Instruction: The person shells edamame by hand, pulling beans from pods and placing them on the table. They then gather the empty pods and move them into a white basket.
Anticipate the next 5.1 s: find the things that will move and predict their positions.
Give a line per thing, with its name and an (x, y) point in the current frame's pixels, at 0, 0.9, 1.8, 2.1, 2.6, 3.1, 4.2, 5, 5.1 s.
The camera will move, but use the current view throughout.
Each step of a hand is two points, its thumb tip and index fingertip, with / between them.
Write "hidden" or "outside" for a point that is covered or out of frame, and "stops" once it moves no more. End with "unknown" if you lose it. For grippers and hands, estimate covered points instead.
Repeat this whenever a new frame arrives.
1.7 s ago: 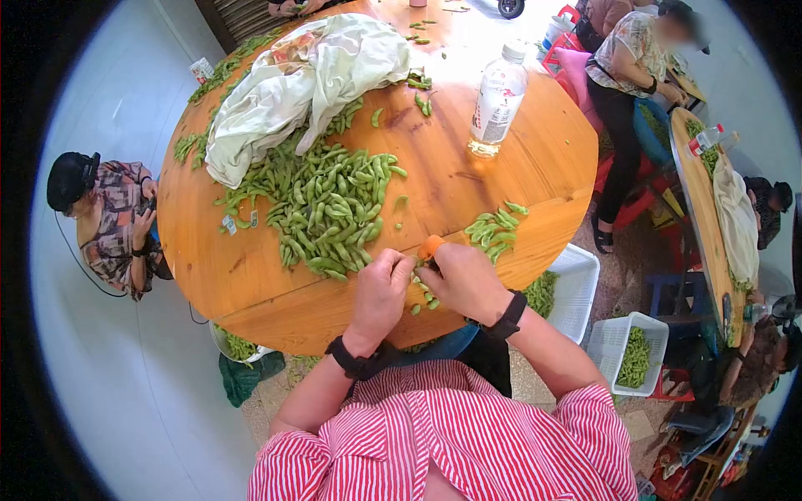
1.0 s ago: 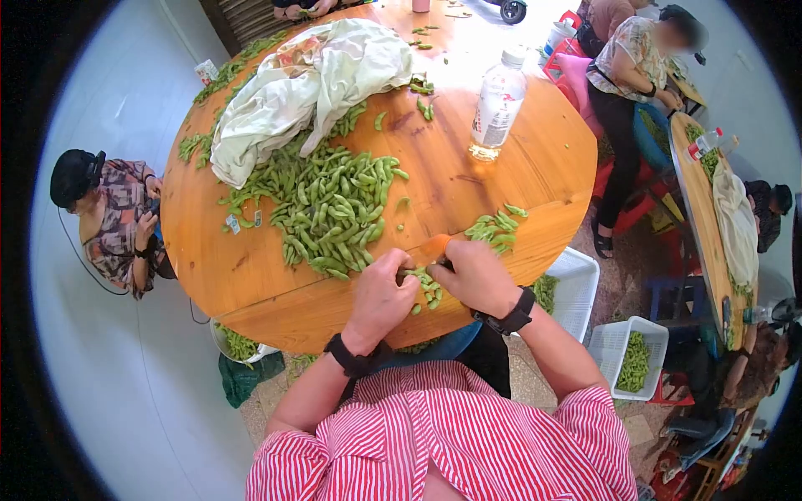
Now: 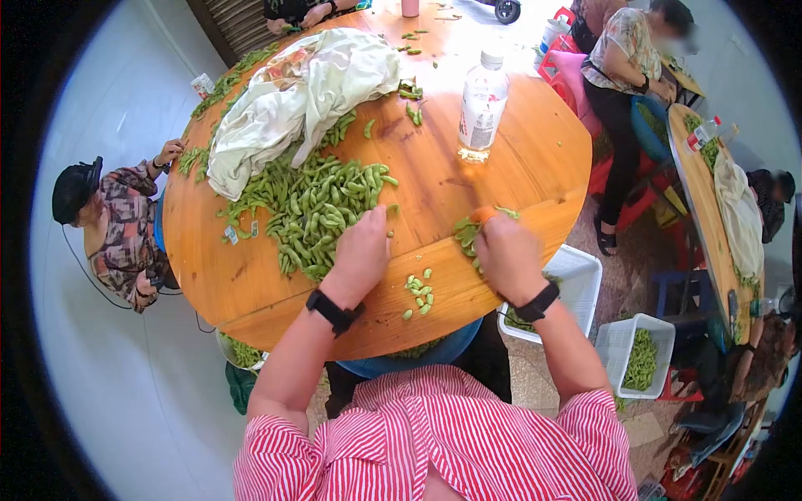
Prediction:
small black-handled knife: hidden (476, 272) (443, 270) (435, 274) (423, 272) stops
green edamame pod: hidden hidden hidden hidden (392, 259) (410, 266) (415, 273) stops
left hand: (385, 236)/(380, 218) (449, 221)/(450, 214) (334, 236)/(333, 226) (336, 254)/(329, 248) (382, 269)/(381, 263) (405, 277)/(402, 271) (408, 284)/(404, 280) (405, 279)/(401, 270) (402, 274)/(397, 271)
right hand: (479, 234)/(481, 222) (479, 277)/(473, 268) (446, 278)/(449, 274) (438, 279)/(443, 277) (414, 276)/(408, 267) (420, 277)/(415, 277) (424, 277)/(427, 281) (421, 275)/(413, 278) (420, 276)/(412, 280)

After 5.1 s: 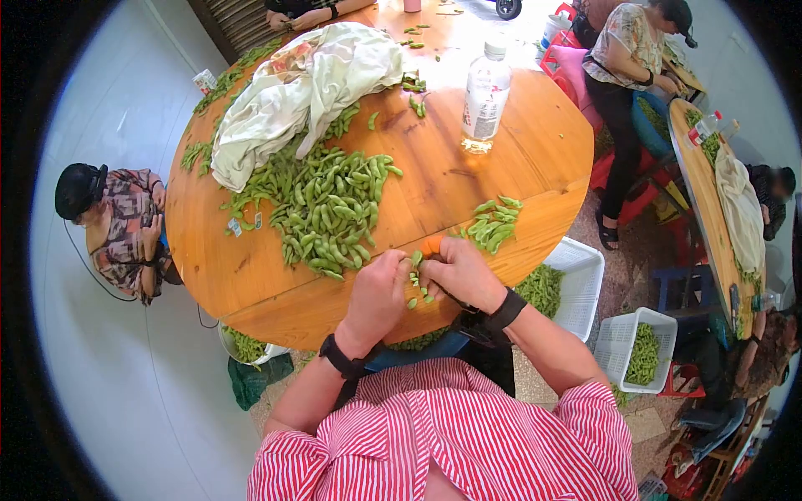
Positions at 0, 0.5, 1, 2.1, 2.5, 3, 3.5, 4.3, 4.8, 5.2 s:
small black-handled knife: (434, 258) (432, 260) (423, 267) (440, 261) (446, 260) (491, 224) (459, 247) (435, 269) (445, 274) (454, 291)
green edamame pod: (416, 261) (411, 264) (412, 268) (417, 266) (421, 267) (477, 225) hidden hidden hidden hidden
left hand: (407, 261)/(402, 259) (405, 264)/(412, 270) (405, 272)/(401, 267) (406, 271)/(406, 268) (411, 268)/(416, 257) (407, 283)/(426, 268) (356, 244)/(352, 232) (414, 277)/(406, 268) (416, 282)/(411, 281) (417, 268)/(420, 269)
right hand: (425, 264)/(417, 269) (424, 268)/(427, 269) (421, 268)/(431, 263) (426, 269)/(429, 264) (429, 268)/(428, 267) (490, 226)/(483, 214) (459, 253)/(458, 245) (432, 272)/(438, 266) (432, 283)/(426, 276) (432, 273)/(424, 272)

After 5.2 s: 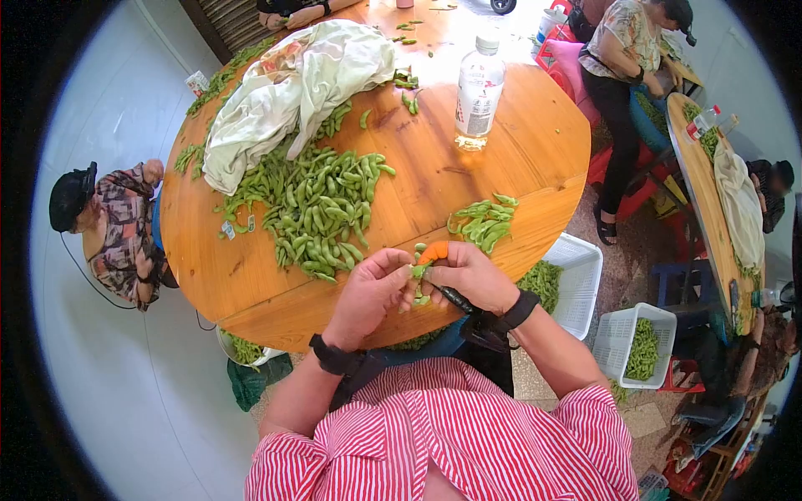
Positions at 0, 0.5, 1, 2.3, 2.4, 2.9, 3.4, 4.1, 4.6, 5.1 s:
small black-handled knife: (449, 293) (437, 265) (438, 266) hidden hidden (440, 262) stops
green edamame pod: (419, 272) (414, 267) (413, 267) (480, 228) hidden hidden hidden hidden hidden hidden
green edamame pod: hidden hidden hidden hidden hidden (362, 238) (415, 257) stops
left hand: (409, 270)/(413, 271) (403, 259)/(406, 269) (398, 254)/(407, 270) (348, 255)/(355, 242) (344, 252)/(349, 241) (354, 249)/(352, 238) (407, 271)/(407, 258) (413, 273)/(406, 267) stops
right hand: (425, 274)/(417, 274) (422, 271)/(418, 272) (422, 268)/(422, 256) (489, 225)/(490, 204) (485, 231)/(484, 214) (440, 264)/(437, 254) (429, 268)/(420, 264) (427, 268)/(431, 268) (429, 268)/(432, 267) (432, 264)/(434, 262)

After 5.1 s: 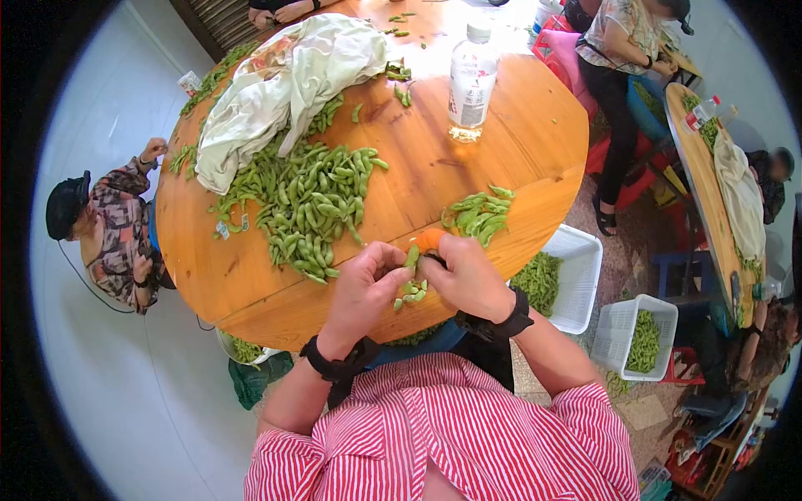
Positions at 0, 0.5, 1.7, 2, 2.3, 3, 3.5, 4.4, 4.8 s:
small black-handled knife: (434, 258) (438, 258) (444, 289) (424, 261) (426, 258) (430, 253) (436, 264) (437, 257) (430, 261)
green edamame pod: (411, 258) (414, 261) (409, 261) (403, 261) (405, 270) (393, 252) (379, 255) (378, 272) (387, 279)
left hand: (407, 270)/(403, 263) (411, 274)/(408, 271) (396, 258)/(401, 263) (394, 254)/(399, 264) (398, 260)/(391, 269) (388, 257)/(390, 259) (395, 261)/(401, 253) (406, 264)/(406, 258) (405, 270)/(403, 260)

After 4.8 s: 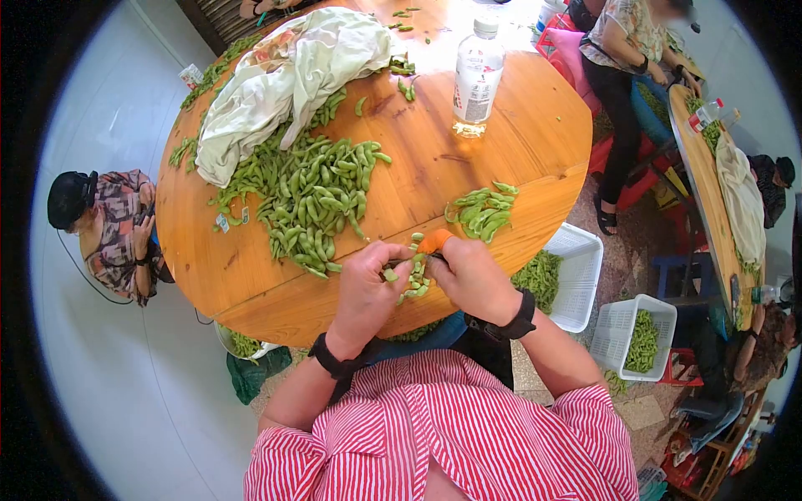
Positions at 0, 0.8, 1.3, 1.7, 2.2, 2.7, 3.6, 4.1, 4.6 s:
small black-handled knife: (434, 257) (435, 260) (430, 261) (442, 284) (433, 260) (429, 260) (421, 262) (431, 254) hidden
green edamame pod: (390, 274) (378, 268) (371, 265) (369, 268) (371, 264) (375, 261) (380, 253) (390, 261) hidden
left hand: (408, 265)/(406, 255) (412, 274)/(405, 258) (393, 260)/(401, 272) (399, 272)/(412, 270) (397, 268)/(405, 266) (399, 266)/(402, 268) (398, 261)/(399, 262) (407, 270)/(406, 261) outside
right hand: (430, 261)/(433, 253) (426, 264)/(421, 267) (419, 265)/(415, 270) (419, 264)/(414, 269) (425, 262)/(430, 264) (417, 268)/(419, 258) (417, 267)/(426, 260) (427, 260)/(439, 256) (466, 242)/(470, 233)

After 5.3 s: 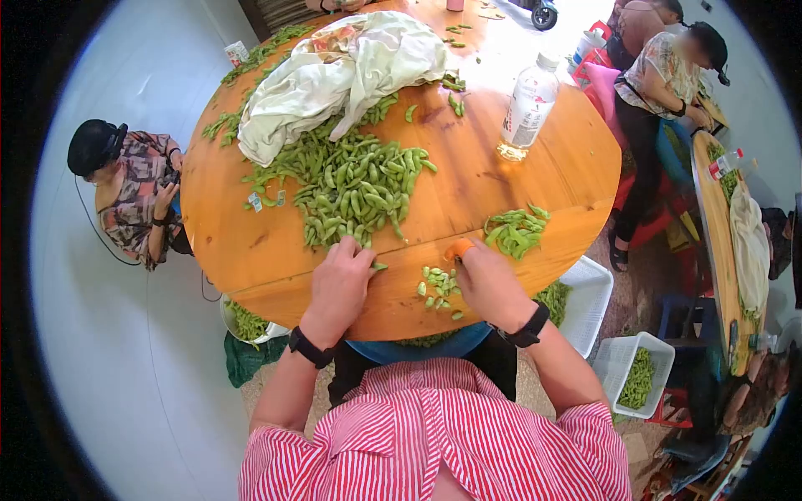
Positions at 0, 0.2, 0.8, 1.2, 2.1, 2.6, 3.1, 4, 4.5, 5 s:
small black-handled knife: hidden hidden (456, 280) (458, 280) (467, 280) (468, 277) (467, 277) (474, 270) (481, 300) (471, 274)
green edamame pod: (377, 266) (376, 262) (441, 280) (445, 284) (442, 282) (440, 277) (444, 280) (450, 274) stops
left hand: (369, 271)/(369, 260) (373, 267)/(371, 260) (433, 280)/(431, 277) (438, 275)/(436, 274) (434, 274)/(441, 278) (431, 267)/(441, 271) (436, 265)/(439, 276) (444, 284)/(437, 269) (436, 272)/(445, 274) (438, 277)/(439, 268)
right hand: (460, 270)/(457, 257) (469, 268)/(464, 254) (452, 284)/(455, 278) (458, 283)/(461, 278) (454, 288)/(448, 285) (448, 281)/(450, 279) (452, 282)/(455, 271) stops

